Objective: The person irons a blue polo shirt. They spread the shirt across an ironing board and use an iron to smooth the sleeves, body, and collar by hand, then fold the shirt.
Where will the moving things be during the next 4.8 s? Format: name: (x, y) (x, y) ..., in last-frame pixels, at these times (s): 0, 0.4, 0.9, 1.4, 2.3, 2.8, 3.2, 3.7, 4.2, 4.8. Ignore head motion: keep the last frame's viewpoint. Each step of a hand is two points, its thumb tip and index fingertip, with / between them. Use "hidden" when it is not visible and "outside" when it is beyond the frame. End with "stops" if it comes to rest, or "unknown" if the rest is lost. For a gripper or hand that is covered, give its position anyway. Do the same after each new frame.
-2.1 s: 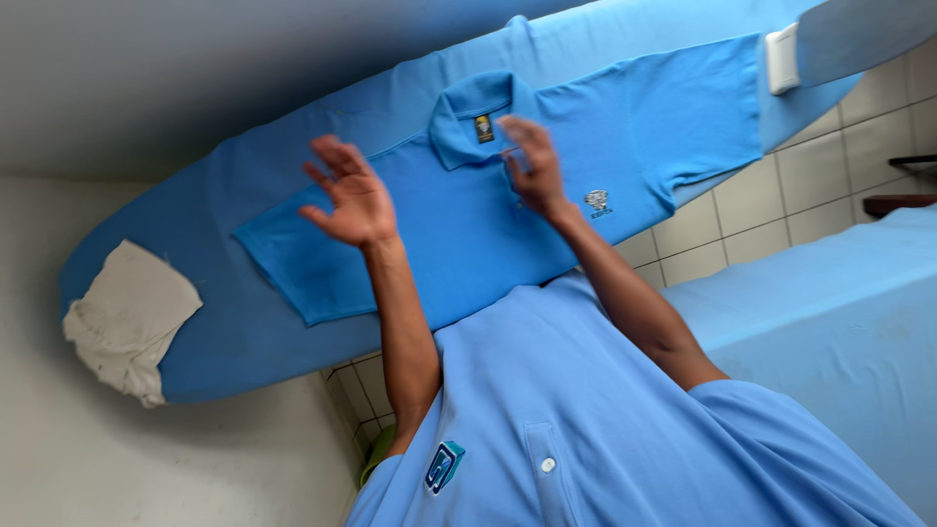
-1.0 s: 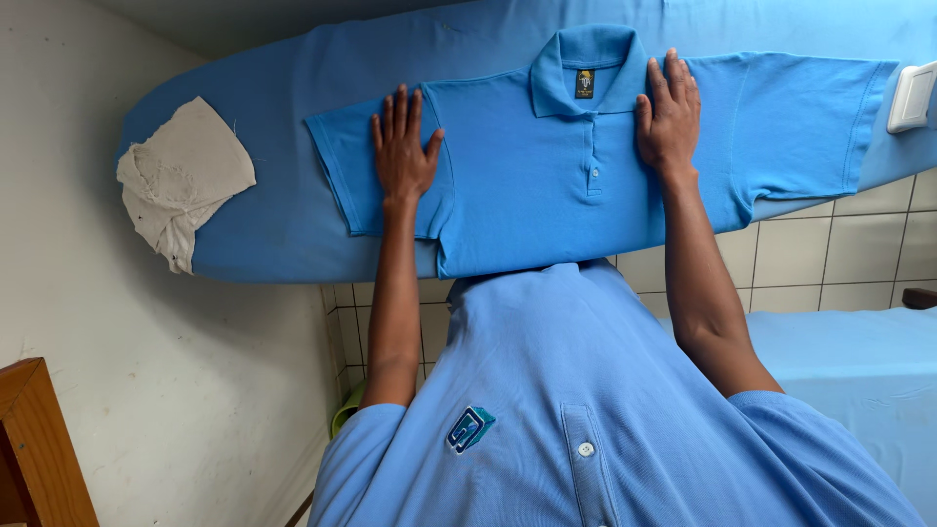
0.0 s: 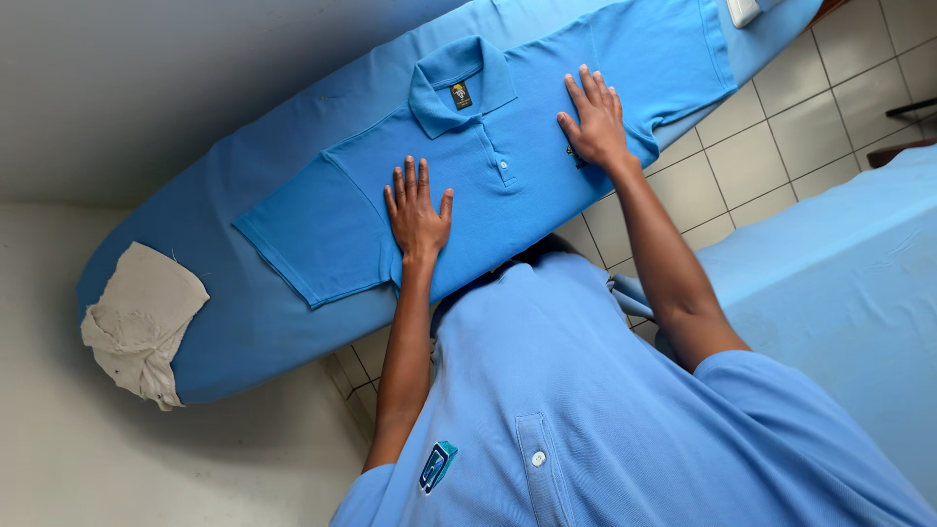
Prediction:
white clothes iron: (753, 7) (753, 7) (753, 7) (753, 7) (748, 3) (622, 107) (588, 96) (605, 83) (646, 50) (634, 91)
left hand: (451, 191)/(421, 161) (462, 185)/(432, 161) (655, 92)/(640, 51) (668, 47)/(647, 8) (698, 87)/(687, 49) (593, 134)/(559, 113) (586, 126)/(551, 105) (588, 95)/(557, 66) (588, 99)/(556, 70) (561, 193)/(521, 177)
right hand: (562, 112)/(572, 74) (641, 65)/(640, 35) (685, 73)/(686, 29) (728, 90)/(728, 49) outside (693, 81)/(684, 49) (654, 75)/(642, 40) (662, 55)/(663, 11) (705, 19)/outside (698, 87)/(676, 62)

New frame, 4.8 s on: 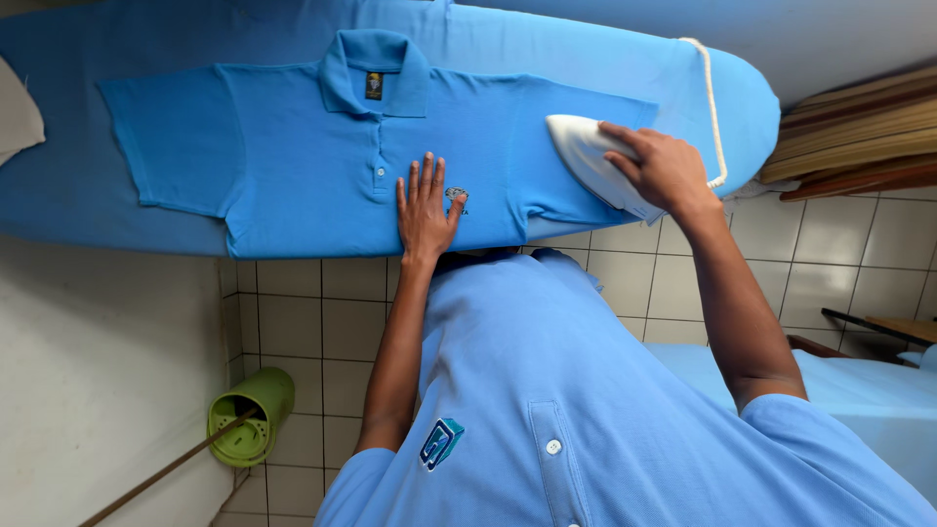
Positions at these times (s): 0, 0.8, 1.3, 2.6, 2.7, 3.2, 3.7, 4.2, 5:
white clothes iron: (603, 164) (444, 124) (429, 100) (439, 79) (445, 91) (503, 105) (555, 147) (646, 132) (449, 115)
left hand: (465, 194)/(439, 160) (401, 49)/(385, 62) (394, 44)/(385, 68) (389, 41)/(383, 58) (390, 42)/(384, 58) (476, 109)/(448, 68) (493, 132)/(476, 92) (491, 151)/(474, 112) (454, 208)/(437, 171)
right hand: (608, 155)/(603, 123) (441, 116)/(432, 87) (424, 98)/(423, 70) (438, 70)/(438, 40) (446, 81)/(444, 51) (506, 99)/(510, 69) (559, 139)/(563, 107) (659, 112)/(682, 81) (448, 110)/(438, 78)

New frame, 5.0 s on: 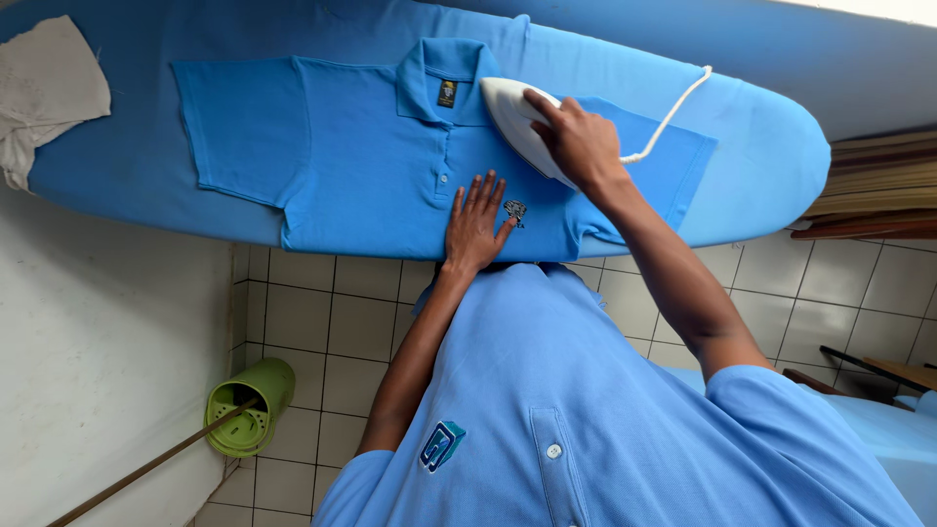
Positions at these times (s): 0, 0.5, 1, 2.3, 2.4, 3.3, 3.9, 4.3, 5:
white clothes iron: (530, 129) (492, 82) (485, 75) (479, 93) (476, 88) (461, 63) (452, 89) (451, 82) (452, 58)
left hand: (514, 219)/(501, 181) (507, 224)/(506, 184) (461, 172)/(444, 131) (464, 169)/(449, 130) (463, 168)/(448, 129) (449, 158)/(442, 143) (433, 149)/(428, 152) stops
right hand: (534, 124)/(528, 91) (492, 71)/(489, 35) (488, 64)/(486, 27) (484, 88)/(481, 51) (478, 80)/(477, 45) (461, 58)/(452, 21) (451, 95)/(434, 64) (448, 72)/(437, 38) (451, 36)/outside

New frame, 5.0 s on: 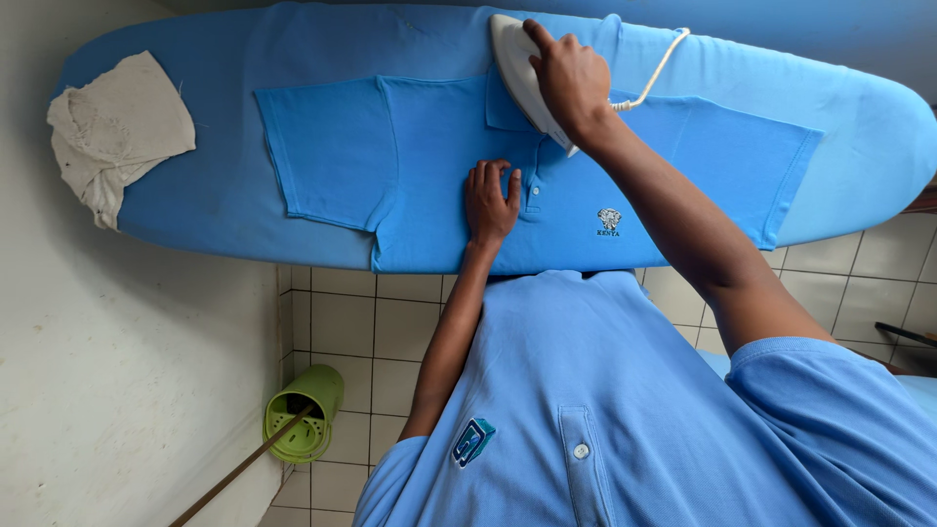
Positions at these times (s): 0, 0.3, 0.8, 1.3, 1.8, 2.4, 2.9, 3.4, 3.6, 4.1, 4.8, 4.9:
white clothes iron: (530, 79) (554, 104) (551, 99) (548, 86) (586, 107) (598, 120) (659, 150) (677, 152) (676, 151) (677, 150) (661, 138) (651, 131)
left hand: (518, 169)/(508, 167) (519, 169)/(510, 166) (518, 166)/(510, 164) (525, 170)/(516, 162) (525, 167)/(515, 160) (528, 166)/(517, 162) (571, 113)/(562, 91) (576, 71)/(557, 58) (574, 67)/(558, 41) (551, 60)/(562, 59) (578, 78)/(576, 56) (576, 79)/(574, 55)
right hand: (530, 57)/(525, 19) (556, 87)/(551, 48) (551, 83)/(547, 45) (552, 83)/(555, 44) (590, 106)/(594, 68) (609, 116)/(604, 79) (667, 150)/(660, 116) (688, 150)/(683, 117) (686, 150)/(680, 120) (686, 149)/(679, 118) (664, 134)/(663, 102) (651, 129)/(652, 96)

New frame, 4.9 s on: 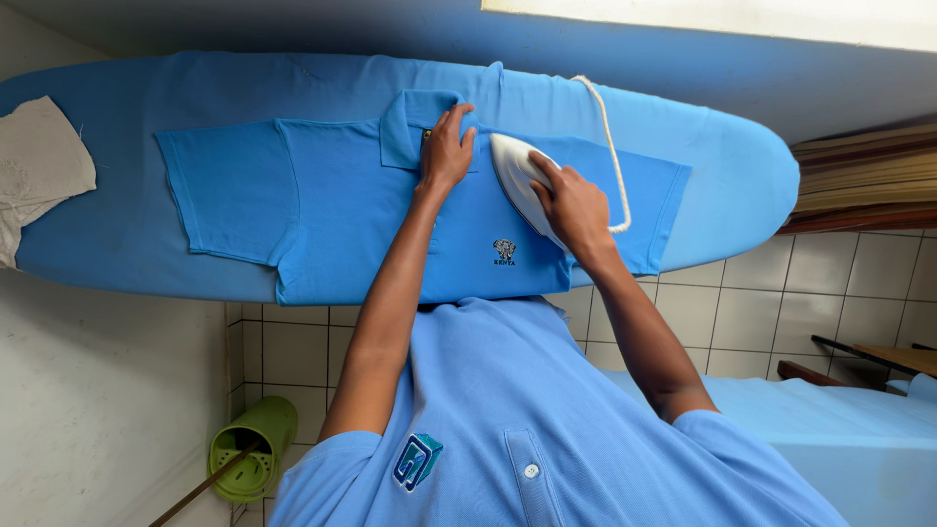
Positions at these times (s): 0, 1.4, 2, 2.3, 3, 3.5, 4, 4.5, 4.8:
white clothes iron: (531, 186) (528, 194) (510, 188) (465, 168) (444, 141) (435, 124) (434, 128) (440, 132) (442, 129)
left hand: (473, 131)/(470, 109) (458, 111)/(444, 113) (430, 89)/(436, 84) (423, 84)/(428, 79) (416, 86)/(412, 80) (414, 79)/(402, 74) (404, 83)/(395, 76) (394, 87)/(388, 82) (390, 120)/(363, 98)
right hand: (531, 184)/(531, 154) (534, 189)/(528, 158) (515, 188)/(516, 157) (471, 157)/(479, 125) (449, 131)/(462, 103) (434, 117)/(447, 88) (434, 124)/(441, 92) (441, 125)/(447, 92) (442, 124)/(450, 93)

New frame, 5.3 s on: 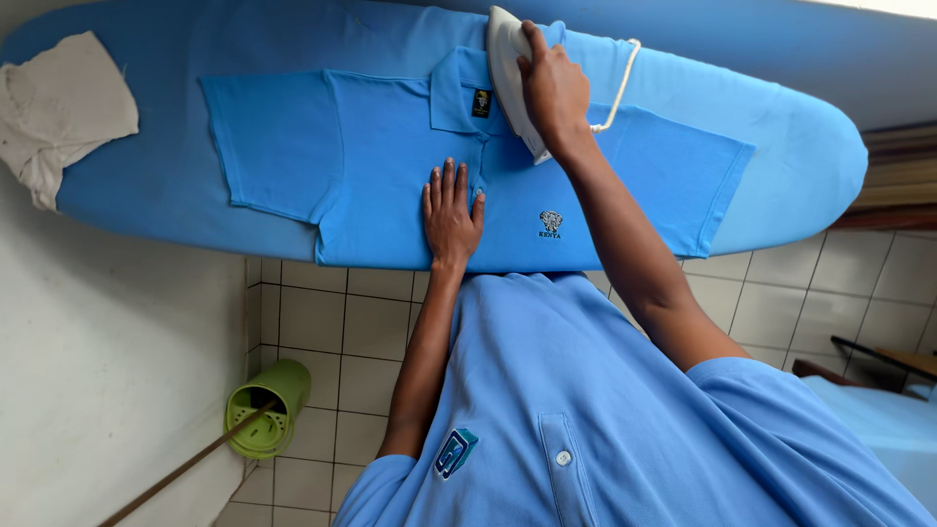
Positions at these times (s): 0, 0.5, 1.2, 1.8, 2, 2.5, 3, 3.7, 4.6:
white clothes iron: (521, 82) (546, 115) (542, 176) (423, 183) (413, 163) (423, 138) (425, 162) (384, 130) (415, 204)
left hand: (480, 193)/(461, 164) (472, 203)/(454, 175) (408, 173)/(394, 135) (373, 138)/(364, 103) (368, 135)/(368, 108) (367, 135)/(364, 102) (367, 136)/(363, 102) (355, 127)/(336, 91) (341, 134)/(313, 96)
right hand: (522, 59)/(528, 21) (549, 91)/(554, 56) (551, 154)/(573, 124) (416, 185)/(433, 160) (413, 158)/(434, 133) (429, 126)/(454, 107) (428, 147)/(452, 130) (381, 118)/(393, 84) (407, 214)/(401, 179)

